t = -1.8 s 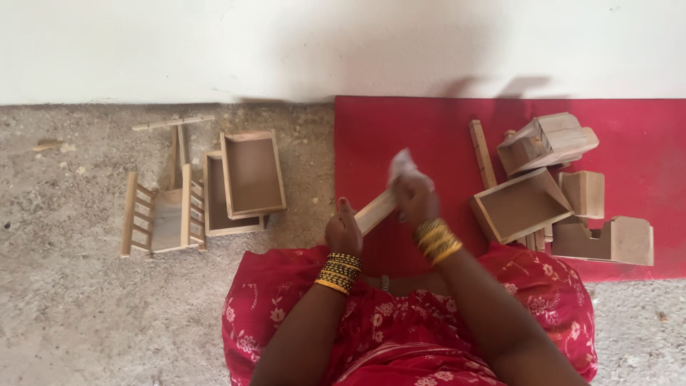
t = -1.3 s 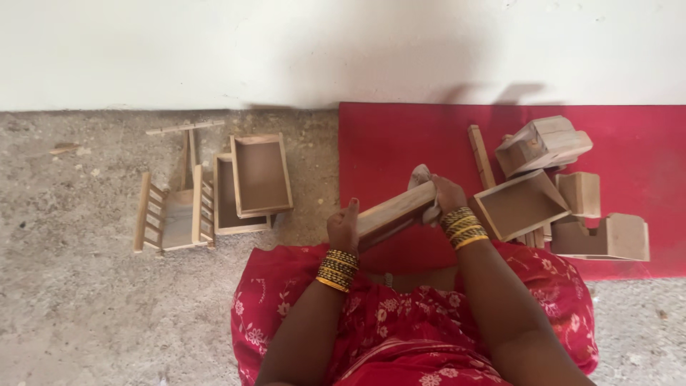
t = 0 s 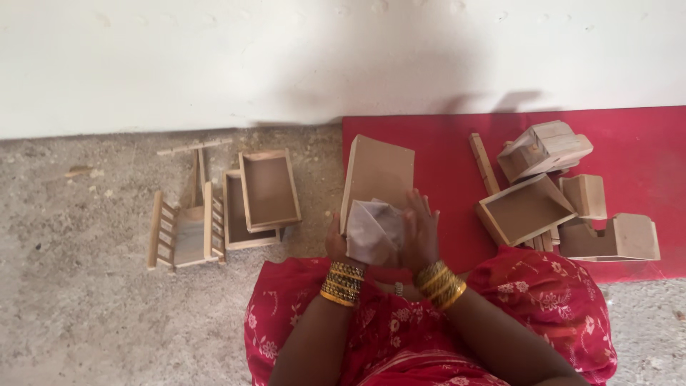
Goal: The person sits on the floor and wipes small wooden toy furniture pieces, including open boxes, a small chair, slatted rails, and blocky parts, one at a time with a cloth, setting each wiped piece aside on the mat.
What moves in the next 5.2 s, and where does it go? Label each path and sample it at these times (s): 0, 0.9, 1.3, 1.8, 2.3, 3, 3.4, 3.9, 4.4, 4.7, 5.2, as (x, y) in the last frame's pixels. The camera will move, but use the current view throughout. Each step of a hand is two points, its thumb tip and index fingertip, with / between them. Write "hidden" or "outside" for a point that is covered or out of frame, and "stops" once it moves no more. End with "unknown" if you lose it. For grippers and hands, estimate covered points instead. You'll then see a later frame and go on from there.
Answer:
pale grey cloth: (373, 231) (466, 191) (510, 216) (413, 249) (408, 249) (441, 267) (419, 214) (412, 240) (434, 277) (424, 244) (418, 275)
shallow wooden tray: (378, 188) (403, 204) (432, 230) (427, 255) (429, 254) (429, 256) (428, 260) (430, 254) (426, 257) (425, 253) (420, 252)
left hand: (335, 213)/(351, 207) (348, 215)/(371, 210) (370, 222)/(383, 218) (381, 247)/(390, 215) (384, 253)/(395, 217) (402, 232)/(406, 221) (398, 233)/(402, 213) (397, 232)/(401, 219) (389, 236)/(391, 217) (390, 239)/(392, 224) (379, 241)/(379, 216)
right hand: (404, 213)/(405, 193) (486, 163)/(468, 157) (511, 191)/(496, 186) (423, 243)/(415, 245) (413, 263)/(414, 243) (437, 268)/(429, 262) (406, 238)/(402, 226) (417, 237)/(413, 225) (430, 293)/(423, 293) (402, 271)/(397, 262) (417, 286)/(417, 279)

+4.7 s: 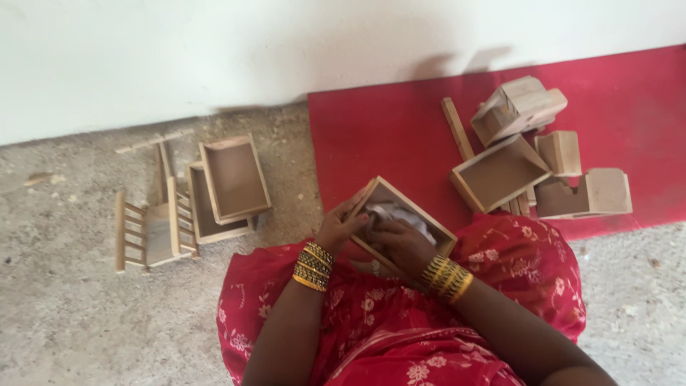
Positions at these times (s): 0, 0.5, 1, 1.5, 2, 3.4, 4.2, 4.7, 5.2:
pale grey cloth: (399, 219) (396, 249) (418, 215) (509, 171) (493, 171) (424, 189) (347, 188) (366, 200) (414, 209)
shallow wooden tray: (399, 228) (393, 228) (419, 183) (527, 160) (520, 164) (512, 171) stops
shallow wooden tray: (235, 178) (235, 178) (235, 178) (235, 178) (233, 176) (361, 190) (358, 187) (354, 186) (372, 203)
left hand: (366, 216)/(368, 201) (355, 219)/(354, 194) (329, 202)/(329, 186) (355, 202)/(349, 193) (276, 199)/(259, 188) (328, 175)/(342, 192) (329, 178)/(337, 187) (327, 175)/(340, 178) (354, 187)/(362, 200)
right hand: (378, 248)/(373, 239) (396, 261)/(396, 253) (399, 223)/(401, 218) (504, 145)/(532, 142) (486, 149)/(508, 142) (444, 162)/(437, 161) (343, 194)/(348, 169) (362, 205)/(365, 182) (397, 174)/(394, 174)

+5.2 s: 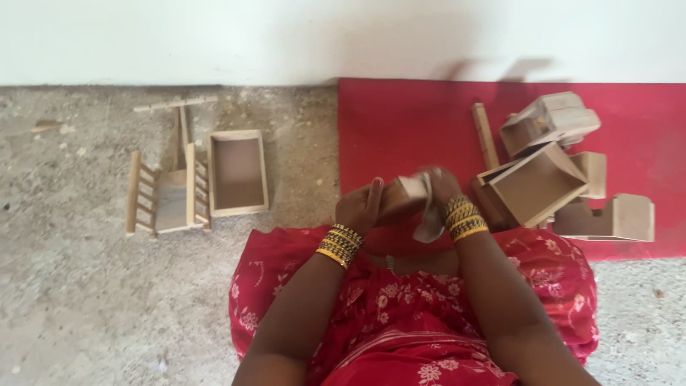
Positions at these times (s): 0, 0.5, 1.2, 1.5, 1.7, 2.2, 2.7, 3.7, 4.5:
pale grey cloth: (430, 210) (438, 215) (393, 205) (390, 203) (388, 202) (375, 217) (366, 222) (534, 198) (497, 195)
shallow wooden tray: (399, 198) (390, 213) (385, 218) (390, 218) (385, 218) (389, 217) (387, 213) (565, 171) (571, 175)
shallow wooden tray: (238, 173) (238, 173) (238, 173) (238, 173) (238, 173) (238, 173) (238, 173) (238, 170) (262, 152)
left hand: (379, 179)/(382, 194) (351, 183)/(342, 162) (375, 185)/(375, 178) (377, 185)/(375, 181) (375, 188)/(372, 182) (376, 189)/(375, 184) (368, 184)/(368, 180) (277, 194)/(267, 193) (281, 150)/(270, 149)
right hand: (419, 172)/(414, 172) (453, 193)/(458, 196) (392, 196)/(386, 189) (369, 207)/(366, 201) (381, 213)/(381, 202) (377, 219)/(374, 203) (363, 232)/(357, 217) (517, 203)/(523, 179) (511, 193)/(517, 186)

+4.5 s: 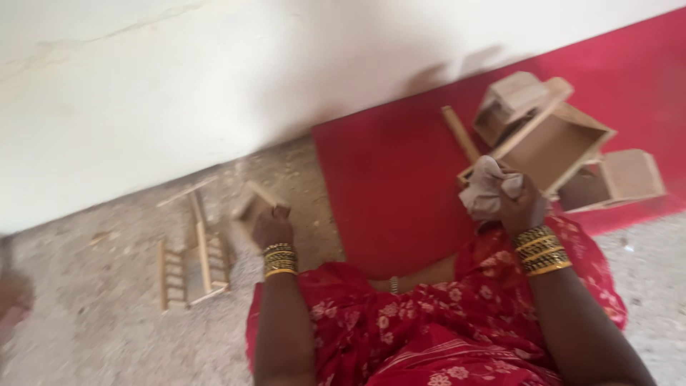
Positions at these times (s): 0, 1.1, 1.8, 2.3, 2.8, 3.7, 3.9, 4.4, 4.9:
pale grey cloth: (488, 189) (358, 225) (370, 218) (440, 200) (405, 224) (396, 230) (378, 247) (392, 247) (420, 215)
shallow wooden tray: (258, 212) (388, 225) (386, 217) (401, 229) (383, 231) (386, 236) (387, 233) (388, 237) (401, 210)
left hand: (279, 204)/(271, 205) (336, 217)/(358, 220) (357, 228)/(369, 239) (333, 217)/(342, 216) (366, 227)/(354, 194) (367, 227)/(355, 200) (371, 222)/(361, 196) (367, 222)/(357, 196) (340, 218)/(344, 202)
right hand: (500, 182)/(504, 174) (351, 246)/(347, 231) (370, 223)/(365, 216) (430, 204)/(431, 192) (394, 216)/(394, 219) (387, 237)/(389, 226) (379, 244)/(375, 236) (383, 248)/(380, 250) (396, 220)/(406, 212)

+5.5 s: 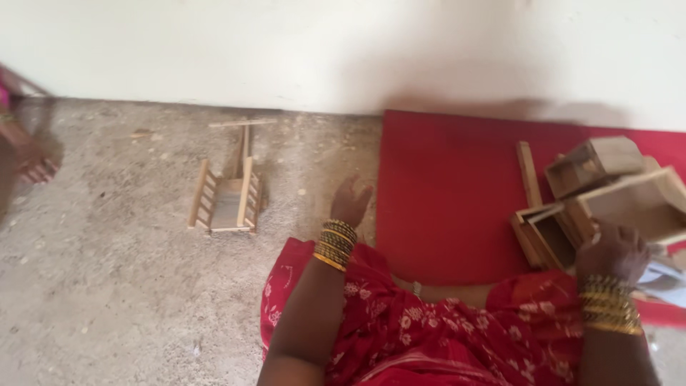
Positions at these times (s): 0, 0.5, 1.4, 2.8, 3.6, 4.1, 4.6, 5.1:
pale grey cloth: (464, 244) (461, 249) (470, 231) (500, 229) (440, 244) (551, 228) (440, 218) (435, 233)
wooden toy cart with slatted rails: (226, 199) (224, 199) (415, 211) (427, 224) (426, 212) (430, 211) (429, 237) (427, 242)
left hand: (370, 182)/(354, 169) (254, 185)/(234, 193) (386, 212)/(388, 227) (398, 211)/(406, 222) (383, 206)/(394, 214) (428, 247)/(423, 242) (412, 228)/(399, 218) (394, 227)/(393, 225)
right hand: (577, 231)/(578, 225) (450, 265)/(455, 241) (474, 226)/(473, 223) (524, 232)/(527, 220) (430, 251)/(432, 243) (557, 237)/(568, 224) (444, 229)/(447, 219) (444, 242)/(448, 229)

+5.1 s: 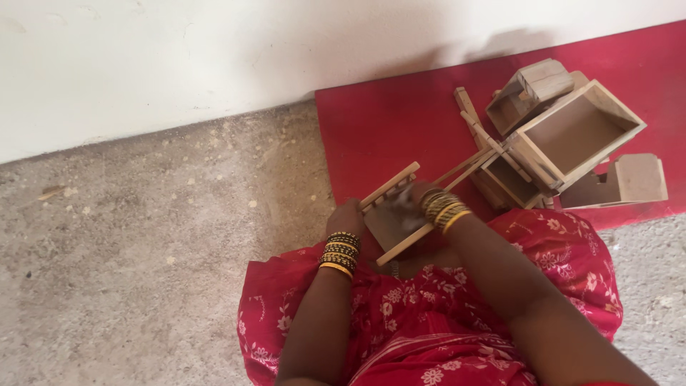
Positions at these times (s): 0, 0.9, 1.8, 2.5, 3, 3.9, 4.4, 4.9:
pale grey cloth: (401, 202) (410, 176) (458, 187) (423, 186) (434, 195) (432, 204) (452, 160) (525, 133)
wooden toy cart with slatted rails: (393, 217) (396, 217) (395, 208) (402, 215) (357, 184) (161, 271) (155, 281) (155, 281)
left hand: (360, 208)/(358, 206) (358, 211)/(357, 209) (410, 258)/(398, 201) (380, 202)/(365, 198) (329, 181)/(316, 182) (126, 279)/(120, 272) (204, 215)/(192, 205) (379, 215)/(379, 209)
right hand: (411, 209)/(412, 193) (411, 173)/(410, 172) (474, 193)/(474, 184) (433, 196)/(430, 184) (445, 189)/(439, 187) (420, 223)/(418, 196) (458, 170)/(457, 176) (514, 146)/(536, 144)

